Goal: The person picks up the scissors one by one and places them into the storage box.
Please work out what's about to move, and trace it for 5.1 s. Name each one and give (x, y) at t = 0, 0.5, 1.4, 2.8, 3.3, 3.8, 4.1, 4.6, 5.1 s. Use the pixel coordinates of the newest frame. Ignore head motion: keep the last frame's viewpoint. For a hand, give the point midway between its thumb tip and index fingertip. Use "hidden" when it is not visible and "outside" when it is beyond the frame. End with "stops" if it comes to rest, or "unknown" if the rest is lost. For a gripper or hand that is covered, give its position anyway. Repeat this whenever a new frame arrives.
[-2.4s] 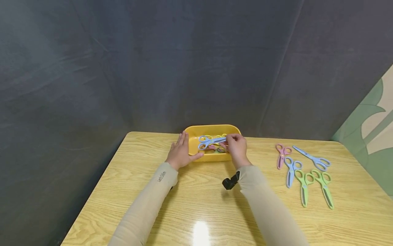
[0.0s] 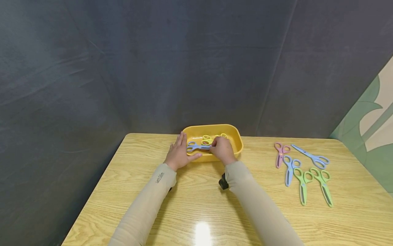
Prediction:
right hand: (216, 148) (216, 149) (215, 148) (214, 148) (225, 149) (252, 146) (257, 147) (268, 151) (277, 160)

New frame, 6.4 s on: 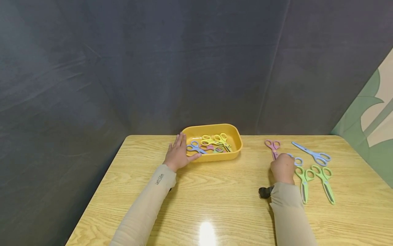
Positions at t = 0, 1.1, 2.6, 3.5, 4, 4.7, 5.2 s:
pink scissors: (274, 152) (272, 151) (267, 148) (267, 140) (258, 136) (245, 133) (236, 134)
right hand: (282, 165) (283, 164) (276, 158) (278, 150) (269, 145) (257, 143) (248, 143)

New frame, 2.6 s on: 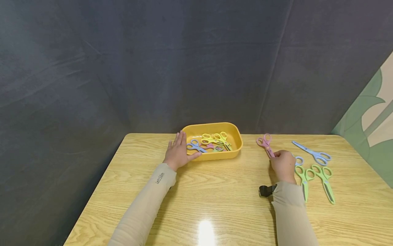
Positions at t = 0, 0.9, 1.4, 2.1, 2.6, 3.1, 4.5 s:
pink scissors: (268, 147) (267, 139) (259, 135) (246, 132) (237, 133) (228, 130) (208, 136)
right hand: (276, 157) (278, 149) (270, 144) (257, 142) (249, 142) (240, 139) (221, 141)

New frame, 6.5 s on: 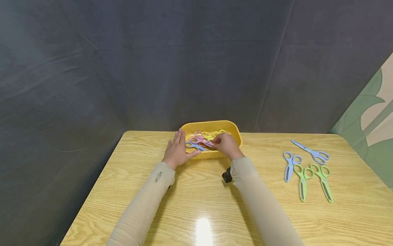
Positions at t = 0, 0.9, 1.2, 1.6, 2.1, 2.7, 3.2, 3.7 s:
right hand: (216, 146) (216, 147) (216, 146) (217, 144) (218, 140) (220, 144) (233, 147) (249, 141)

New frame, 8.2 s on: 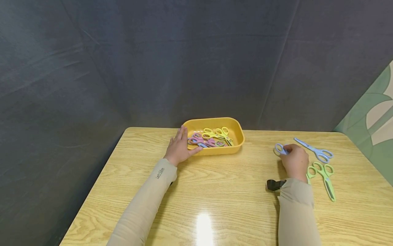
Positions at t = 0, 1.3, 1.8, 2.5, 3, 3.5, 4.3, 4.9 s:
blue scissors: (284, 152) (264, 144) (255, 141) (239, 133) (228, 131) (218, 131) (214, 136) (212, 141)
right hand: (288, 151) (270, 144) (260, 142) (244, 135) (233, 132) (224, 131) (217, 138) (217, 141)

